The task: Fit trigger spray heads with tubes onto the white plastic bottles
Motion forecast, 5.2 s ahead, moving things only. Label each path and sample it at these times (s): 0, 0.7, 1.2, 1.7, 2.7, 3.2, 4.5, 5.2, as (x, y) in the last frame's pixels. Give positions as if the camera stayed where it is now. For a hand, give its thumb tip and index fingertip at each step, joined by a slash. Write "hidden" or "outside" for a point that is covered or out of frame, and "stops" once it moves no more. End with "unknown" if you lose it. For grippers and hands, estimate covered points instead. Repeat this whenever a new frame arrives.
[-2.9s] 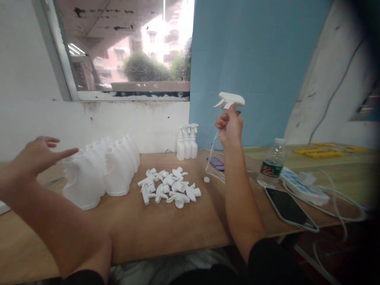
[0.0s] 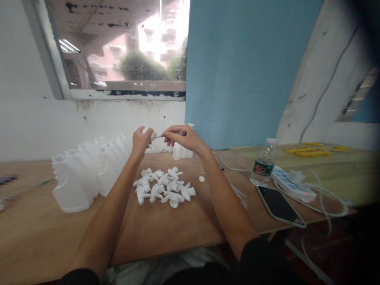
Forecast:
white trigger spray head: (149, 135) (151, 137) (151, 138) (153, 140) (150, 140) (154, 137) (134, 129) (146, 163)
small dark-handled screwdriver: (173, 134) (175, 131) (174, 136) (176, 135) (171, 143) (173, 141) (212, 173) (203, 162)
left hand: (154, 130)/(152, 133) (155, 128)/(154, 134) (153, 131)/(153, 134) (157, 133)/(155, 138) (154, 128)/(154, 136) (156, 129)/(156, 135) (138, 123)/(136, 127) (156, 159)/(150, 160)
right hand: (165, 134)/(162, 139) (171, 129)/(166, 135) (168, 135)/(164, 139) (170, 133)/(167, 139) (165, 137)/(158, 141) (169, 134)/(161, 134) (215, 167)/(215, 170) (199, 163)/(198, 168)

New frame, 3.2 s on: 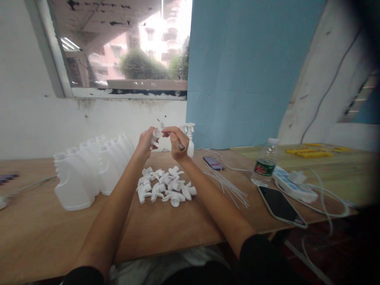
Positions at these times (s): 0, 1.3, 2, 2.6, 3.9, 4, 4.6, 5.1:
white trigger spray head: (156, 136) (137, 128) (148, 162) hidden hidden hidden hidden hidden
small dark-handled screwdriver: (175, 140) (214, 173) (204, 162) (204, 162) (206, 162) (206, 161) (207, 162) (189, 137)
left hand: (158, 128)/(158, 134) (140, 122)/(138, 126) (157, 159)/(152, 159) (161, 178)/(160, 173) (160, 173)/(159, 170) (160, 173)/(159, 170) (158, 172)/(158, 168) (153, 165)/(153, 160)
right hand: (172, 133)/(164, 133) (216, 167)/(216, 169) (200, 162)/(200, 168) (201, 162)/(201, 167) (203, 161)/(202, 167) (203, 162)/(202, 167) (211, 158)/(210, 163) (188, 135)/(187, 135)

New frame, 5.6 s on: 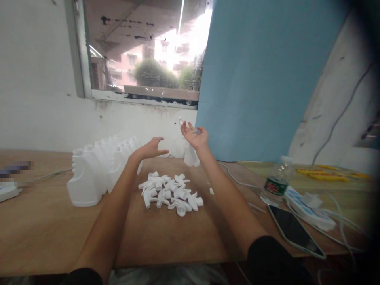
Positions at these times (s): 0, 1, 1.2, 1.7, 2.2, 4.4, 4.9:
small dark-handled screwdriver: (195, 132) (201, 130) (203, 131) (201, 133) (203, 133) (239, 139) (238, 139)
white plastic bottle: (189, 153) (177, 170) (174, 159) (175, 157) (176, 156) (112, 188) (113, 183)
white trigger spray head with tube: (183, 124) (185, 124) (193, 119) (194, 120) (194, 121) (246, 116) (247, 117)
left hand: (170, 151)/(165, 140) (188, 147)/(189, 136) (190, 147)/(186, 131) (187, 154)/(181, 141) (185, 156)/(186, 140) (122, 163)/(111, 157) (122, 163)/(110, 159)
right hand: (197, 127)/(192, 123) (183, 134)/(188, 134) (186, 128)/(192, 129) (185, 129)/(194, 133) (187, 130)/(192, 126) (238, 120)/(233, 120) (239, 120)/(232, 120)

